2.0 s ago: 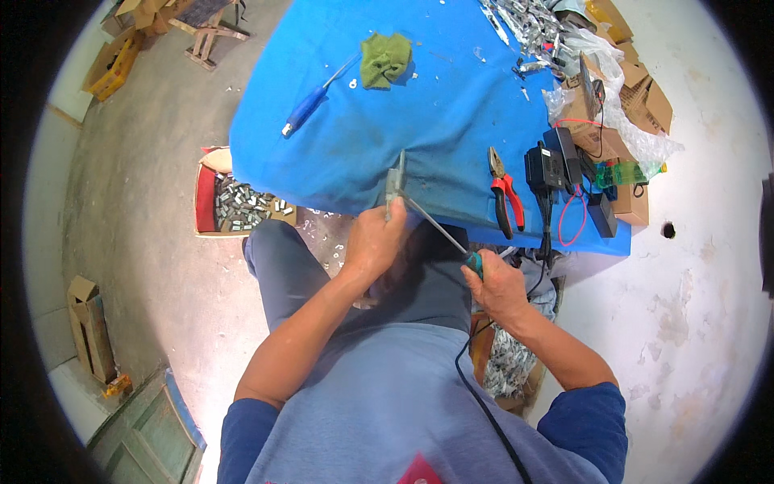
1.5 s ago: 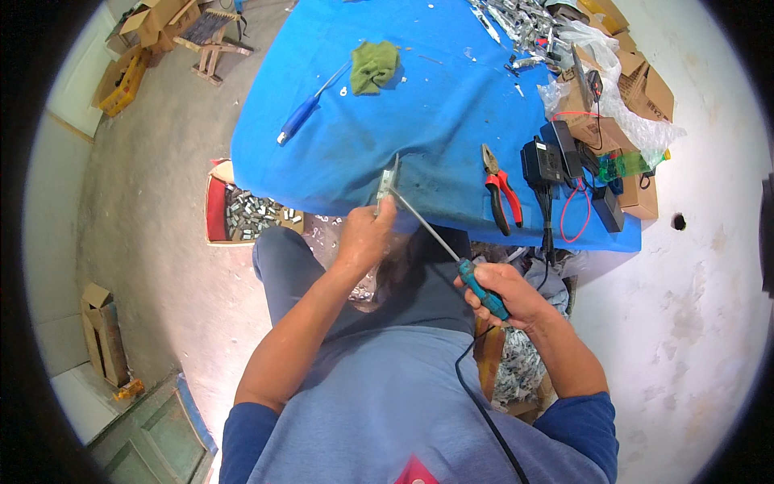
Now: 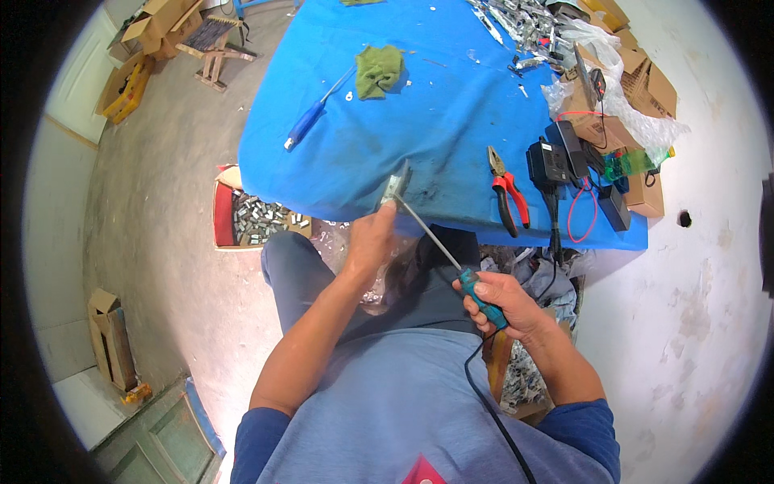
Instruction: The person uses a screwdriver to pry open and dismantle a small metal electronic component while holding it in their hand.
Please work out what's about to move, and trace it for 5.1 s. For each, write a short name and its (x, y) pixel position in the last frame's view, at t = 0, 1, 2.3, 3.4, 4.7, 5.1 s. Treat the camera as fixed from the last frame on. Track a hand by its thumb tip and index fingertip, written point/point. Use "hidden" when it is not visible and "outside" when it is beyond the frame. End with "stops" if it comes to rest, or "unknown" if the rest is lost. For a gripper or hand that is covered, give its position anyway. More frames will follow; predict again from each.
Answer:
teal-handled screwdriver: (463, 273) (463, 261) (467, 268) (470, 266) (469, 251) (470, 240)
small metal component: (394, 186) (389, 183) (388, 186) (389, 185) (385, 184) (379, 180)
right hand: (476, 281)/(458, 288) (463, 278)/(474, 269) (475, 279)/(479, 296) (478, 279)/(482, 294) (473, 264)/(480, 267) (470, 258)/(489, 249)

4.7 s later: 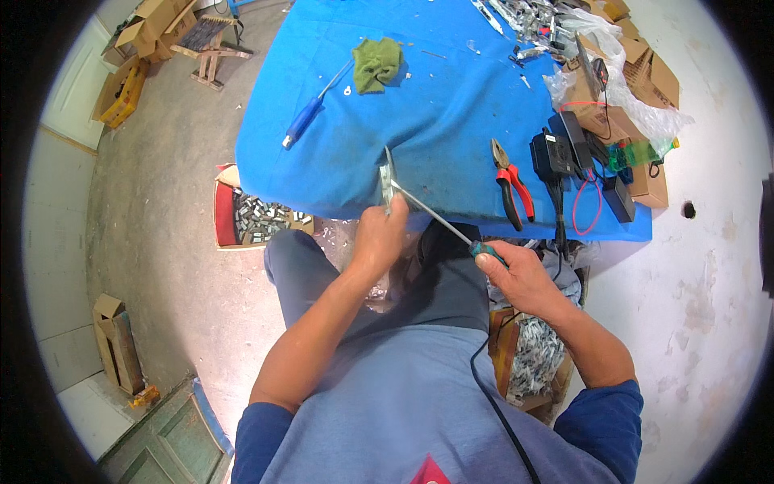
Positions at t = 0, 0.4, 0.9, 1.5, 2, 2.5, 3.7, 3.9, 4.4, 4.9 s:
teal-handled screwdriver: (474, 246) (475, 234) (474, 250) (472, 250) (471, 242) (472, 232) (481, 262) (481, 263) (475, 262) (492, 247)
small metal component: (387, 178) (381, 174) (384, 180) (385, 179) (382, 179) (379, 181) (404, 183) stops
right hand: (478, 258)/(485, 262) (475, 252)/(494, 242) (482, 262)/(486, 275) (481, 260)/(488, 280) (481, 254)/(486, 268) (476, 249)/(496, 243) (489, 278)/(483, 270) (491, 277)/(483, 266) (490, 279)/(472, 267) (508, 259)/(491, 247)

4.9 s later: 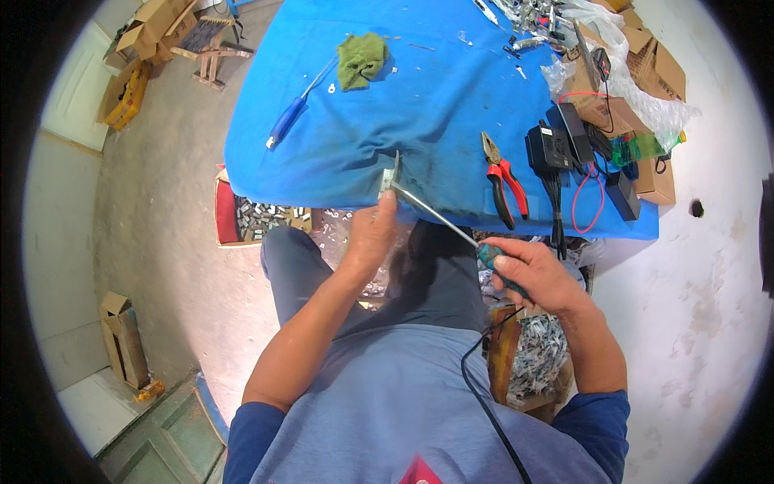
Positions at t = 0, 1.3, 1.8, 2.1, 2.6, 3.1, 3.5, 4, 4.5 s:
teal-handled screwdriver: (480, 248) (480, 239) (478, 240) (479, 235) (481, 230) (478, 230) (474, 233) (460, 243) (463, 238)
small metal component: (388, 179) (381, 181) (382, 180) (378, 180) (378, 184) (375, 181) (370, 183) stops
left hand: (389, 191)/(397, 229) (394, 197)/(389, 229) (397, 197)/(393, 227) (391, 194)/(385, 230) (393, 203)/(384, 231) (395, 200)/(387, 224) (384, 198)/(375, 233) stops
right hand: (496, 261)/(480, 248) (488, 247)/(480, 246) (481, 258)/(487, 240) (486, 240)/(479, 247) (488, 248)/(488, 227) (479, 253)/(491, 234) (484, 241)/(481, 249) (468, 256)/(474, 263) (465, 259)/(484, 251)

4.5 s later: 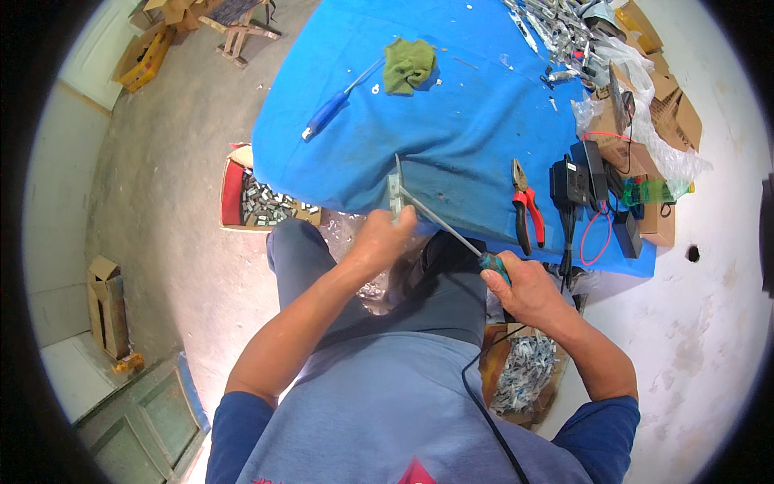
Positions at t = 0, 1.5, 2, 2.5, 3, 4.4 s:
teal-handled screwdriver: (483, 257) (476, 256) (462, 269) (473, 258) (473, 259) (482, 271)
right hand: (483, 277)/(500, 272) (478, 269)/(494, 271) (474, 266)/(469, 294) (478, 271)/(488, 272) (483, 278)/(485, 268) (486, 285)/(485, 292)

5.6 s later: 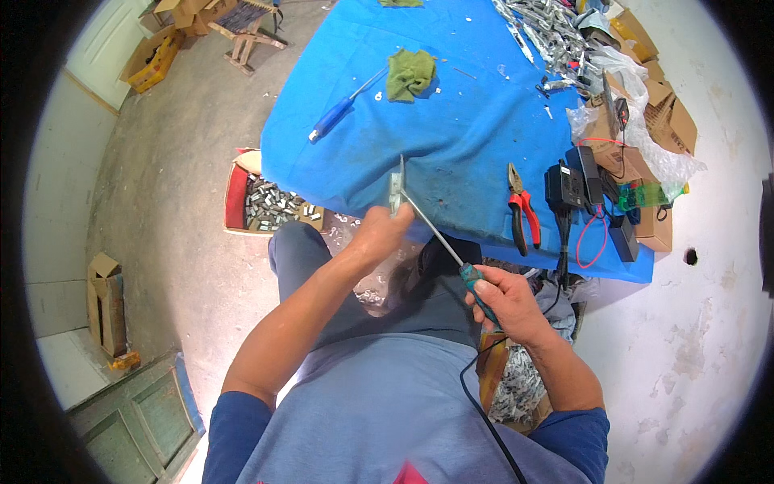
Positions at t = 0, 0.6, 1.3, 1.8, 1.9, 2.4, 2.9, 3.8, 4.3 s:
teal-handled screwdriver: (464, 269) (469, 259) (454, 271) (467, 261) (465, 261) (469, 256) (472, 259) (491, 242) (490, 240)
right hand: (475, 282)/(464, 273) (472, 278)/(480, 257) (466, 286)/(451, 274) (471, 280)/(467, 257) (470, 281)/(470, 253) (475, 274)/(470, 251) (481, 272)/(469, 256) (503, 255)/(490, 244) (504, 251)/(490, 244)

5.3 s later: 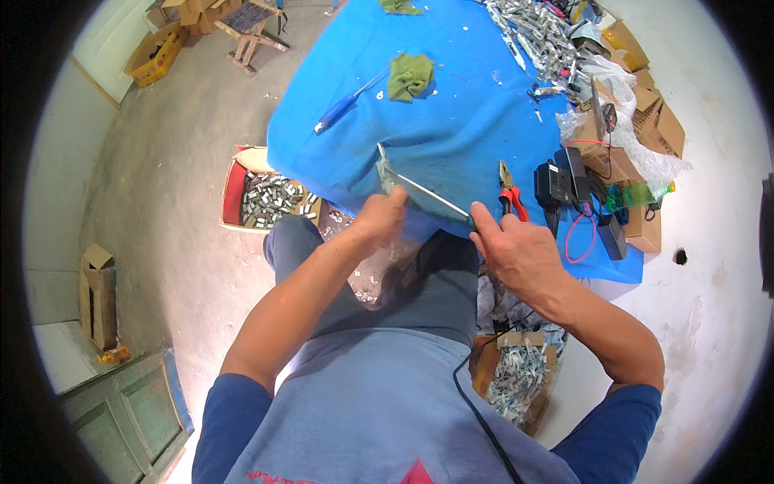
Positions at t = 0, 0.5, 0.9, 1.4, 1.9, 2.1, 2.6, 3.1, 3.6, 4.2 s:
left hand: (404, 184)/(391, 215) (398, 191)/(377, 219) (393, 184)/(374, 216) (391, 188)/(376, 218) (391, 187)/(375, 218) (393, 188)/(375, 217) (394, 189)/(380, 220) (393, 192)/(380, 221) (395, 190)/(379, 220) (392, 188)/(375, 217)
right hand: (478, 236)/(477, 212) (489, 227)/(485, 223) (484, 224)/(477, 223) (487, 242)/(481, 216) (488, 236)/(483, 210) (488, 235)/(481, 208) (486, 226)/(477, 218) (484, 240)/(482, 214) (481, 233)/(481, 219) (475, 233)/(465, 238)

